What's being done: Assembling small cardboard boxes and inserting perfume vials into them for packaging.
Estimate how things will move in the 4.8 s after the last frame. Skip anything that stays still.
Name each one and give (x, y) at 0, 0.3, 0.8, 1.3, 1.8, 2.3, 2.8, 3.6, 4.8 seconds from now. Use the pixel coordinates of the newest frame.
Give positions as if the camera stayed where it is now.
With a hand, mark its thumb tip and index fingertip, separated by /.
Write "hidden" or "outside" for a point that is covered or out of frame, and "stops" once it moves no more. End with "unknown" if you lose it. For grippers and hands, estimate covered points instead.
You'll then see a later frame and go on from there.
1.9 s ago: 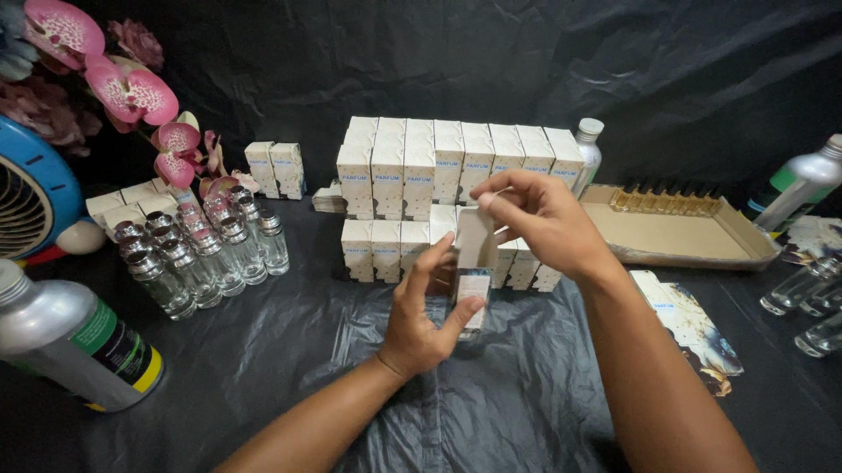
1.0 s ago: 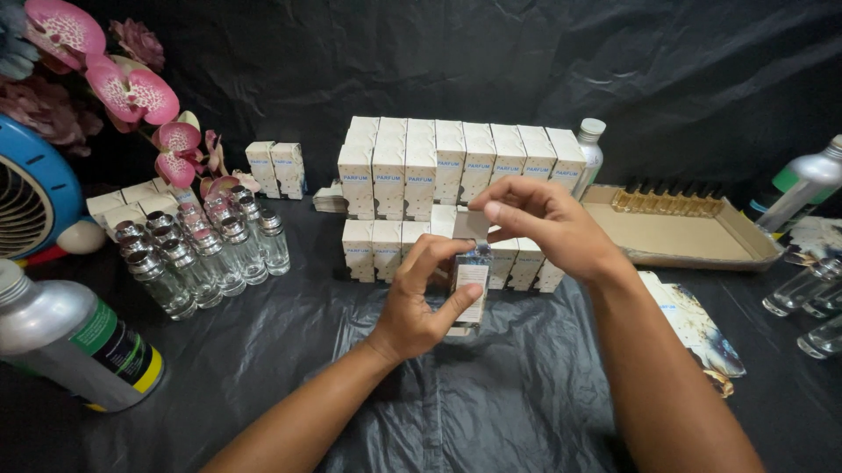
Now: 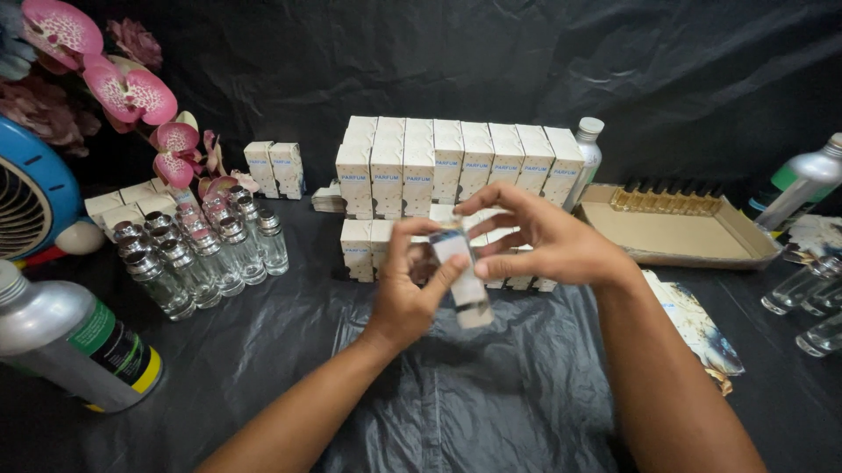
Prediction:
white printed perfume box: (463, 279) (468, 250) (525, 253) (609, 278) (611, 261) (618, 261) (586, 295) (464, 296) (462, 303)
amber perfume vial with black cap: (618, 197) (618, 197) (618, 197) (618, 197) (618, 197) (617, 202) (642, 166) (466, 275) hidden
left hand: (462, 261)/(442, 232) (439, 241)/(402, 219) (515, 304)/(506, 259) (613, 310)/(599, 269) (616, 285)/(600, 247) (623, 287)/(602, 247) (585, 325)/(575, 282) (477, 318)/(457, 277) (471, 314)/(451, 264)
right hand: (472, 274)/(458, 214) (485, 269)/(477, 204) (538, 286)/(533, 178) (677, 187)/(675, 191) (653, 192)/(638, 176) (628, 197)/(624, 186) (661, 155)/(667, 142) (473, 273)/(470, 263) (479, 280)/(470, 275)

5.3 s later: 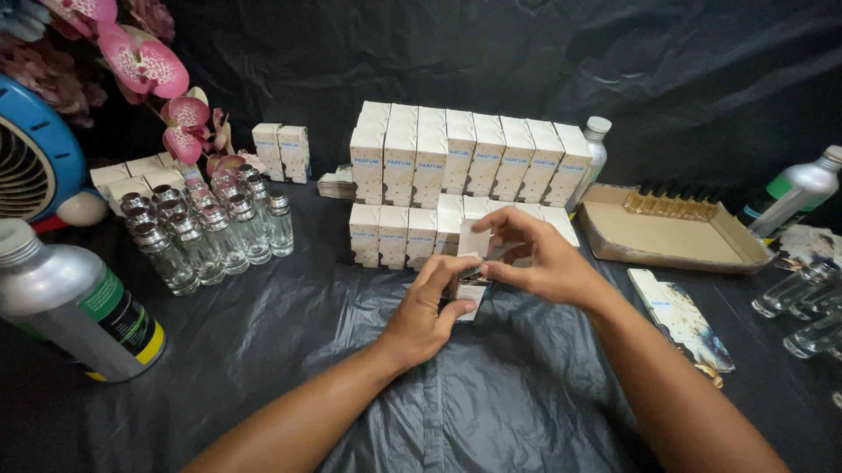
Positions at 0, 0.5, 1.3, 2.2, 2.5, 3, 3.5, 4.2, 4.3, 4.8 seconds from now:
right hand: (481, 269)/(474, 224) (474, 218)/(470, 229) (468, 235)/(466, 230) stops

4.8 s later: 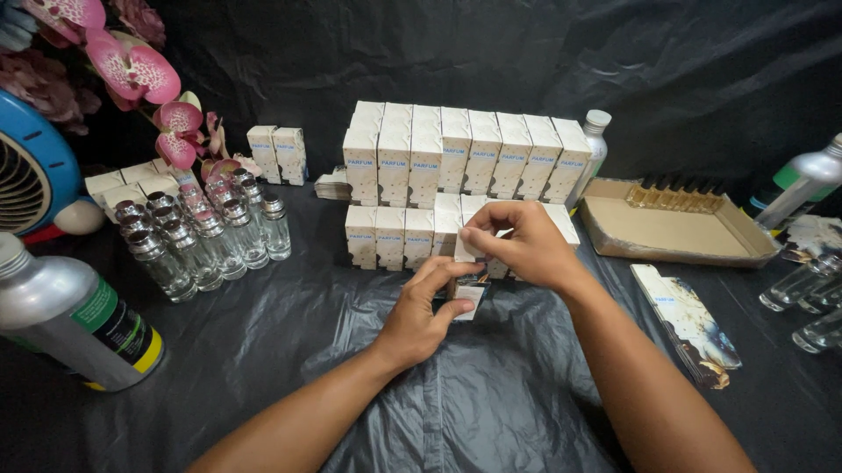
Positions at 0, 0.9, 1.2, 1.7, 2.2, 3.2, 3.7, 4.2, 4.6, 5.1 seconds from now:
white printed perfume box: (467, 292) (466, 292) (464, 291) (464, 288) (474, 289) (461, 179) (453, 178) (436, 174) stops
left hand: (473, 301)/(480, 266) (471, 301)/(478, 267) (470, 300)/(456, 265) (470, 298)/(448, 264) (482, 317)/(453, 267) (438, 177)/(440, 139) (444, 172)/(444, 146) (460, 167)/(463, 147) (631, 265)/(624, 253) (660, 328)/(658, 320)
right hand: (466, 232)/(464, 229) (472, 251)/(465, 233) (469, 269)/(465, 258) (468, 290)/(469, 278) (494, 306)/(488, 275) (472, 176)/(468, 148) (471, 181)/(460, 156) (492, 180)/(480, 144) (641, 225)/(634, 218) (682, 320)/(705, 318)

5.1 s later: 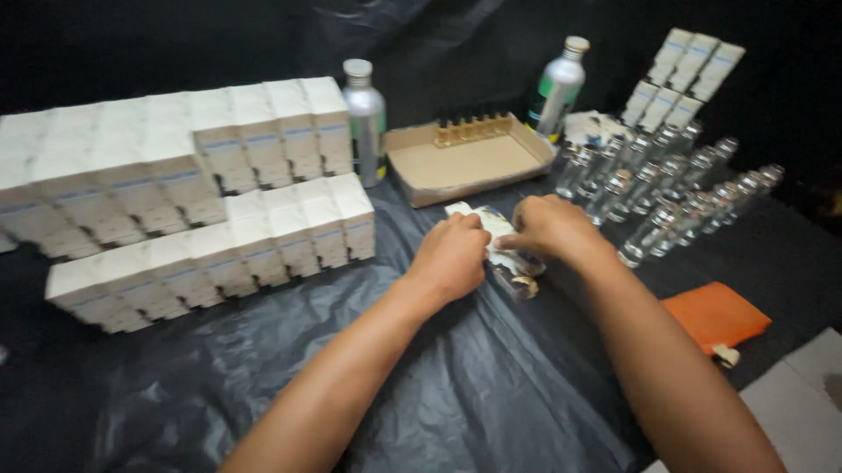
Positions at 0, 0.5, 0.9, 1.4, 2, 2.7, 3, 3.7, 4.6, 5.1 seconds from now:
perfume carton with blue marbled print: (496, 240) (503, 237) (497, 211) (320, 226) (192, 229) (170, 241) (182, 247) (164, 241) (177, 243) (139, 247)
left hand: (485, 259)/(482, 252) (483, 258)/(486, 252) (501, 173)/(457, 192) (348, 206)/(335, 181) (228, 191)/(223, 170) (207, 203)/(207, 175) (214, 204)/(218, 179) (198, 200)/(197, 175) (241, 239)/(238, 212) (183, 188)/(197, 205)
right hand: (498, 246)/(517, 235) (506, 242)/(518, 230) (485, 211)/(502, 192) (353, 229)/(338, 166) (275, 253)/(273, 187) (258, 262)/(257, 194) (254, 210)/(266, 157) (245, 243)/(244, 191) (238, 194)/(255, 164) (244, 257)/(255, 245)

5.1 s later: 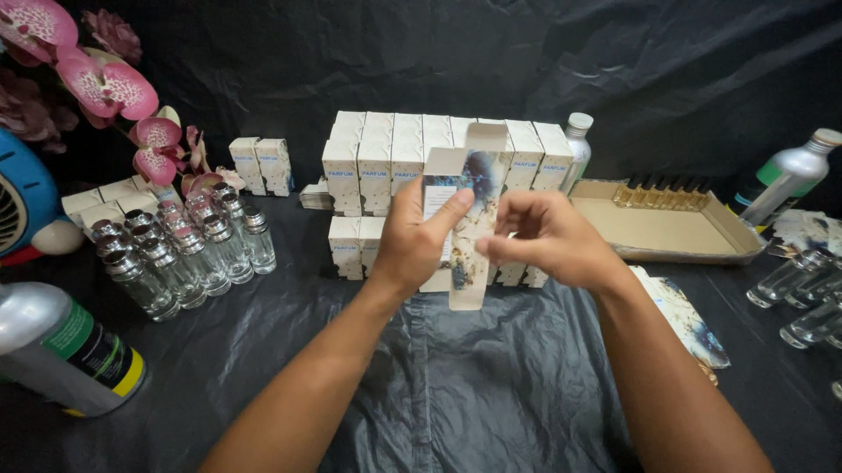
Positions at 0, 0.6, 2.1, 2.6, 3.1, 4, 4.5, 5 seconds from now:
perfume carton with blue marbled print: (462, 219) (457, 220) (461, 224) (480, 239) (496, 273) (496, 283) stops
left hand: (474, 185)/(475, 200) (462, 189)/(465, 206) (470, 195)/(470, 212) (495, 226)/(478, 197) (513, 289)/(497, 243) (515, 304)/(496, 254) stops
right hand: (475, 249)/(485, 242) (477, 252)/(485, 250) (478, 259)/(485, 249) (500, 217)/(492, 216) (514, 189)/(503, 203) (497, 214)/(492, 212) (497, 217)/(488, 210) (495, 219)/(485, 211)

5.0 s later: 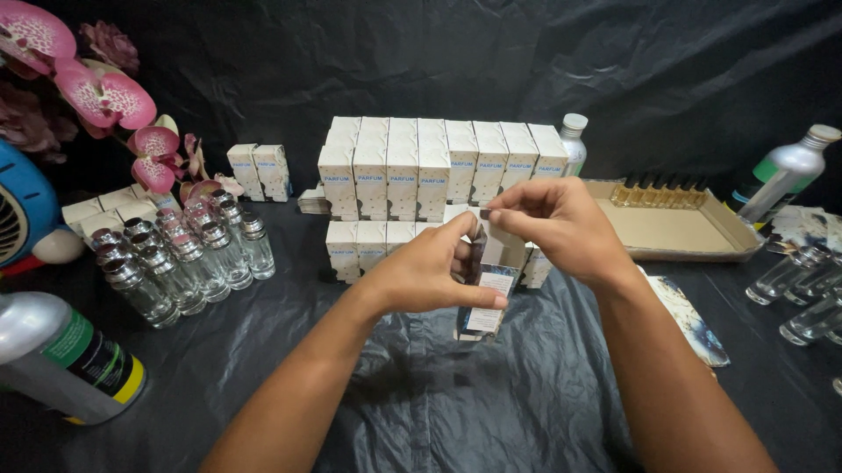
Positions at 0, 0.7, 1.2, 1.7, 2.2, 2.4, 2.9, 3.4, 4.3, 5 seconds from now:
perfume carton with blue marbled print: (489, 282) (486, 282) (487, 283) (487, 282) (486, 281) (489, 283) (487, 283) (486, 252) (485, 261) (483, 265)
left hand: (505, 306)/(485, 254) (502, 305)/(484, 254) (504, 304)/(484, 253) (503, 305)/(485, 254) (503, 302)/(484, 252) (507, 303)/(486, 249) (502, 305)/(484, 251) (496, 279)/(473, 181) (497, 275)/(483, 212) (495, 277)/(480, 204)
right hand: (489, 219)/(479, 211) (498, 216)/(484, 211) (493, 217)/(487, 212) (484, 217)/(485, 213) (497, 222)/(483, 212) (487, 217)/(484, 213) (498, 225)/(487, 209) (514, 194)/(509, 168) (504, 207)/(495, 197) (496, 216)/(497, 211)

